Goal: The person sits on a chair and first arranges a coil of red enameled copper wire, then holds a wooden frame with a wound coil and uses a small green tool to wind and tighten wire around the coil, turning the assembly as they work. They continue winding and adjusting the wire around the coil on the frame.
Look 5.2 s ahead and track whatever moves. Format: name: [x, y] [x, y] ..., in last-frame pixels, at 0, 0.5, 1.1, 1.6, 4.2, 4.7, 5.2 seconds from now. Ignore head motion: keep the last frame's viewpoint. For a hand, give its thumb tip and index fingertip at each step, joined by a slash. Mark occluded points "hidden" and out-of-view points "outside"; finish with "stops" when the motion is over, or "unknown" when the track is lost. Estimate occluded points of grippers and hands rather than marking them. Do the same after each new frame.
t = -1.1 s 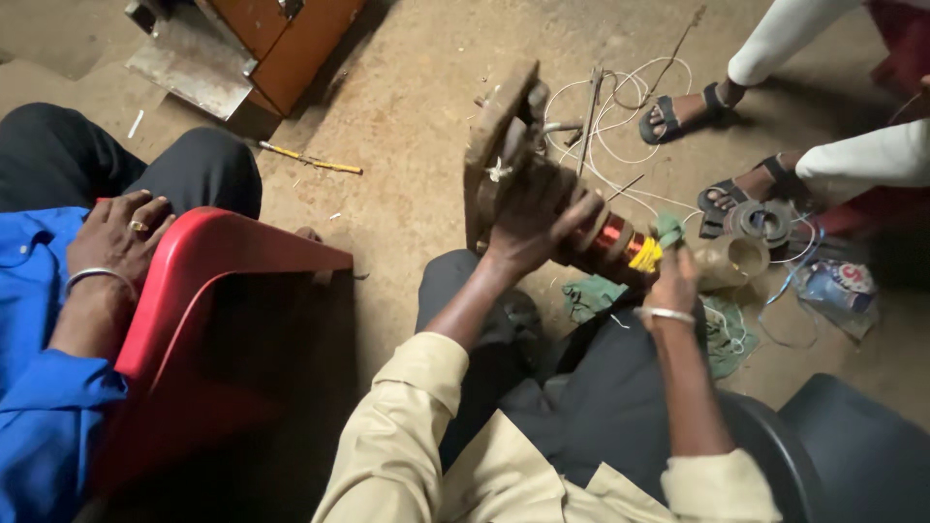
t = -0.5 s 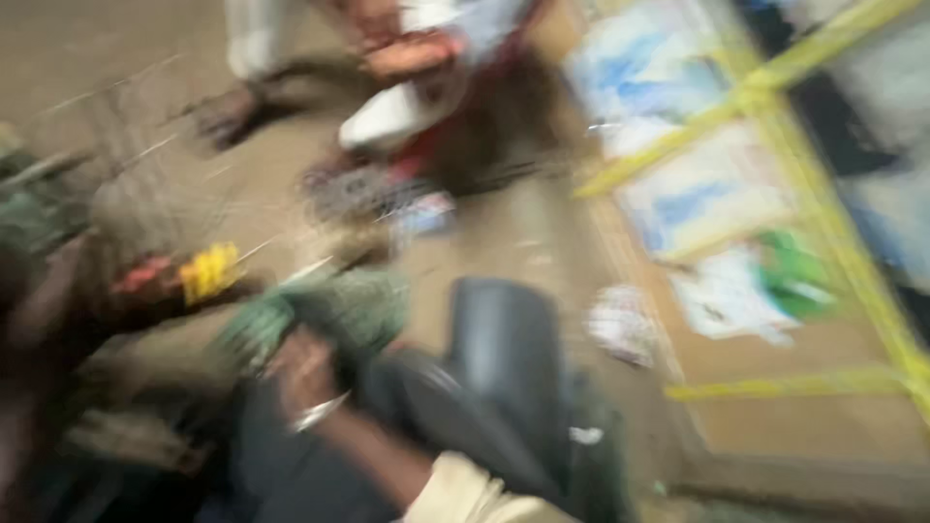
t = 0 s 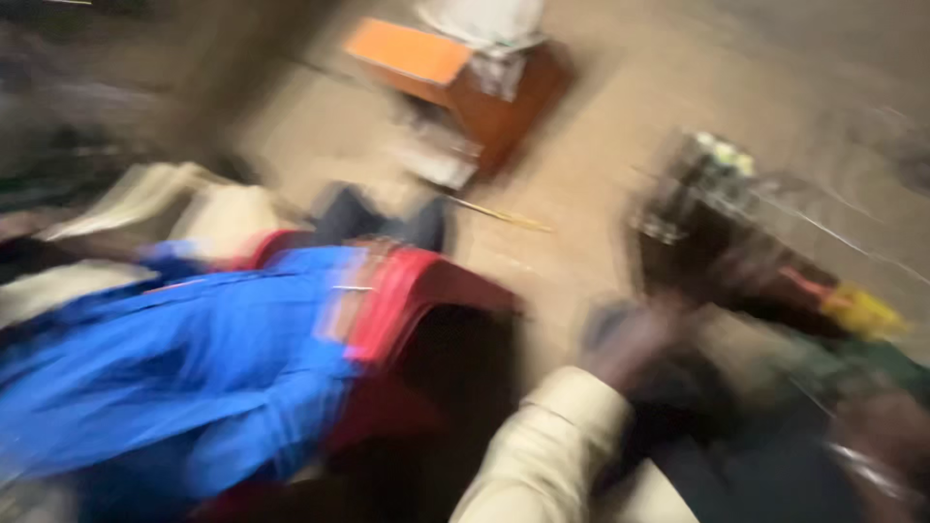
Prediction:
wooden winding frame with copper coil: [719, 254] [682, 232] [659, 275] [659, 219] [653, 221] [648, 231] [625, 241]
small green cloth piece: hidden [915, 372] [851, 409] outside hidden hidden hidden
left hand: [739, 274]/[755, 249] [734, 266]/[779, 238] [718, 320]/[759, 300] [724, 257]/[755, 224] [648, 236]/[649, 190] [711, 267]/[722, 210] [686, 245]/[703, 211]

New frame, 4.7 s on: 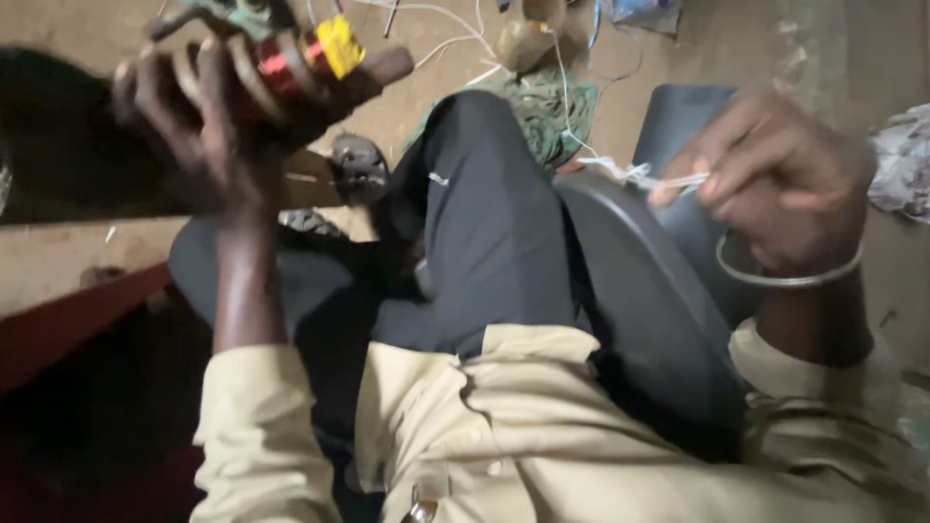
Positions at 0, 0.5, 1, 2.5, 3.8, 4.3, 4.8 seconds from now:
wooden winding frame with copper coil: [160, 131] [162, 151] [160, 151] [205, 183] [228, 277] [200, 301] [198, 309]
white string: [618, 170] [533, 250] [503, 269] [553, 228] [537, 234] [526, 246] [538, 243]
left hand: [269, 124]/[209, 56] [232, 111]/[206, 60] [239, 94]/[219, 77] [304, 146]/[277, 105] [331, 331]/[321, 280] [333, 282]/[303, 283] [317, 280]/[294, 285]
right hand: [724, 179]/[725, 178] [544, 264]/[542, 272] [572, 252]/[588, 265] [555, 302]/[548, 298] [328, 232]/[331, 229] [311, 228]/[311, 220] [356, 258]/[325, 253]

